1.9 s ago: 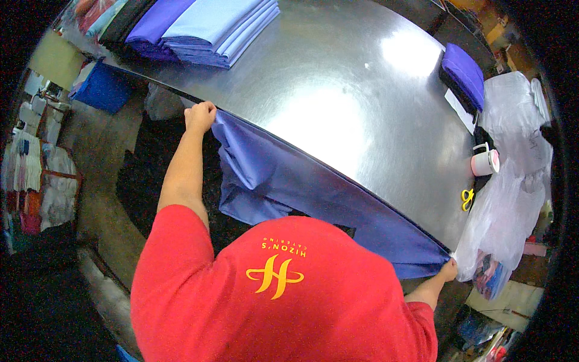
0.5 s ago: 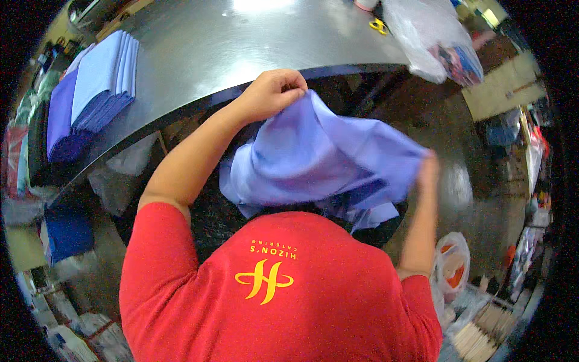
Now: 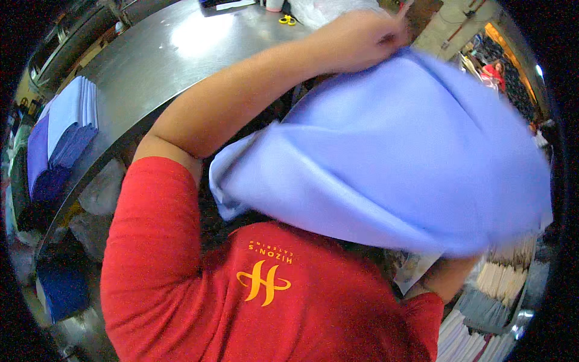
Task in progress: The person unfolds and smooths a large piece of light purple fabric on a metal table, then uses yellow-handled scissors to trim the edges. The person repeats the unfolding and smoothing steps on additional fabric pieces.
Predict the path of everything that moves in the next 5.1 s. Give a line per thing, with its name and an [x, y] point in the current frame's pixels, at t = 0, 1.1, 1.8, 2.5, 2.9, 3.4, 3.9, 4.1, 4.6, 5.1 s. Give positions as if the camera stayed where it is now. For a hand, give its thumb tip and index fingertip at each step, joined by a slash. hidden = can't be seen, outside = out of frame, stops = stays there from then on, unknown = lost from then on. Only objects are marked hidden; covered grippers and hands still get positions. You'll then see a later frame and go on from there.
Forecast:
large light purple fabric: [389, 154] [269, 185] [335, 244] [334, 129] [276, 148] [302, 215] [377, 257] [359, 257] [365, 267] [416, 191]
left hand: [400, 44]/[398, 39] [308, 163]/[308, 160] [267, 219]/[270, 216] [150, 17]/[146, 12] [135, 182]/[130, 181] [347, 168]/[364, 153] [334, 262]/[341, 265] [304, 249]/[309, 249] [305, 212]/[305, 211] outside
right hand: [489, 166]/[486, 155] [315, 168]/[318, 166] [490, 357]/[486, 358] [508, 132]/[502, 128] [468, 86]/[463, 80] [371, 175]/[371, 169] [500, 326]/[503, 320] [492, 356]/[494, 354] [490, 328]/[490, 327] [517, 236]/[517, 234]

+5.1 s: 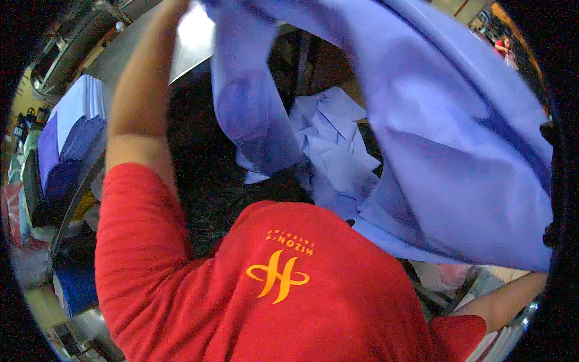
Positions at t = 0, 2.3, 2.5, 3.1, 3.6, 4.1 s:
large light purple fabric: [416, 127] [241, 102] [262, 137] [275, 170] [285, 148] [341, 116]
left hand: outside [163, 132]/[161, 121] [253, 121]/[253, 108] [300, 133]/[298, 129] [315, 70]/[311, 65] outside
right hand: [534, 192]/[534, 191] [402, 119]/[401, 116] [306, 110]/[309, 107] [312, 136]/[315, 132] [345, 163]/[348, 155] [349, 223]/[357, 216]

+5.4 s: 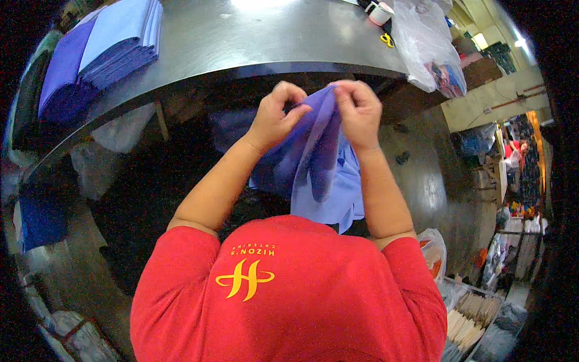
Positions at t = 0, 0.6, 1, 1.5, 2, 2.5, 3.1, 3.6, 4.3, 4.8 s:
large light purple fabric: [308, 154] [320, 131] [378, 151] [394, 166] [420, 138] [418, 159] [398, 116] [354, 28] outside [257, 6]
left hand: [304, 109]/[300, 103] [305, 188]/[297, 173] [295, 171]/[294, 167] [286, 116]/[289, 114] [257, 16]/[255, 14] [239, 83]/[246, 81] outside unknown
right hand: [337, 88]/[335, 86] [386, 36]/[387, 32] [527, 130]/[529, 118] [517, 174]/[515, 173] [515, 174]/[513, 171] [513, 173]/[513, 170] [520, 165]/[519, 160] [471, 29]/[467, 22] outside [328, 35]/[329, 34]

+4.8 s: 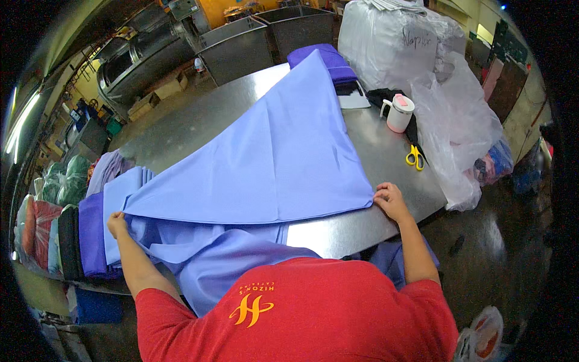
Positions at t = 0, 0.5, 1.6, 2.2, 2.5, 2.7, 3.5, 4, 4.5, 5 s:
large light purple fabric: [258, 176] [244, 196] [262, 171] [276, 182] [273, 180] [272, 181] [275, 180] [276, 182] [281, 176] [277, 183]
left hand: [121, 213]/[119, 213] [101, 202]/[97, 204] [344, 176]/[342, 158] [352, 199]/[352, 177] [356, 176]/[355, 157] [356, 177]/[355, 159] [361, 169]/[361, 152] [364, 172]/[366, 156] [374, 146]/[372, 132] [350, 166]/[355, 154]
right hand: [376, 199]/[378, 197] [361, 225]/[357, 221] [324, 211]/[338, 190] [319, 250]/[337, 227] [321, 250]/[337, 230] [338, 209]/[352, 193] [336, 223]/[353, 205] [331, 213]/[352, 196] [326, 228]/[349, 209] [347, 182]/[360, 164]

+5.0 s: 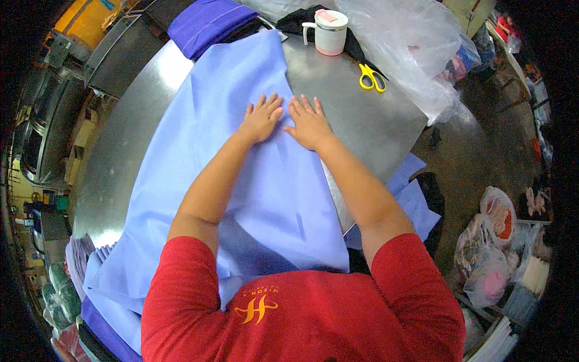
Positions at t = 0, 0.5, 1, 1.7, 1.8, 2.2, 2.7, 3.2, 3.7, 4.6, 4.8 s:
large light purple fabric: [208, 176] [236, 178] [220, 171] [226, 152] [221, 157] [221, 177] [222, 174] [224, 179] [224, 181] stops
yellow-handled scissors: [369, 73] [369, 73] [369, 73] [370, 71] [369, 81] [385, 161] [383, 240] [389, 238] [394, 250] [392, 254] [393, 256]
left hand: [281, 111]/[280, 94] [257, 89]/[251, 76] [299, 126]/[287, 104] [325, 185]/[322, 174] [326, 205]/[324, 190] [320, 200]/[316, 193] [318, 188]/[314, 185] [329, 187]/[329, 180] [330, 192]/[332, 189] [331, 203]/[335, 201] [330, 204]/[335, 202]
right hand: [285, 130]/[291, 104] [328, 216]/[320, 188] [302, 183]/[305, 153] [363, 80]/[366, 81] [363, 91]/[368, 91] [381, 168]/[386, 156] [381, 233]/[354, 236] [377, 217]/[348, 228] [375, 224]/[344, 234] [376, 228]/[339, 238] [375, 231]/[340, 241]

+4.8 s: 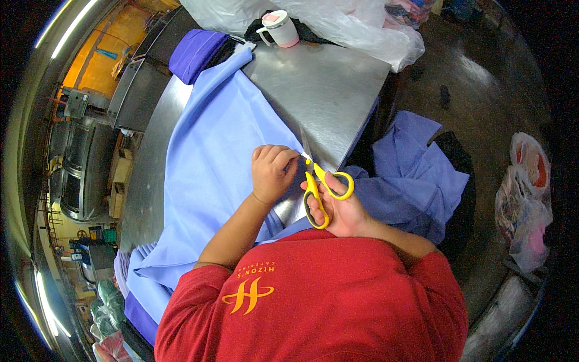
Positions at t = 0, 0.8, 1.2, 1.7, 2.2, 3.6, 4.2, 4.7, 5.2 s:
large light purple fabric: [213, 163] [215, 161] [221, 163] [226, 160] [225, 157] [218, 155] [222, 159] [231, 153] [230, 152]
yellow-handled scissors: [315, 172] [314, 174] [316, 168] [312, 152] [303, 134] [297, 117] [300, 106] [297, 107] [299, 112]
left hand: [294, 160]/[295, 155] [295, 161]/[296, 157] [301, 169]/[301, 164] [297, 185]/[296, 182] [294, 208]/[293, 206] [277, 159]/[281, 160] [275, 122]/[278, 126] [291, 105]/[279, 104] [290, 111]/[287, 106]
right hand: [329, 169]/[302, 186] [327, 173]/[304, 186] [328, 164]/[306, 175] [323, 149]/[307, 161] [311, 129]/[301, 141] [304, 113]/[296, 124] [306, 102]/[298, 113] [303, 101]/[296, 113] [305, 107]/[296, 115]

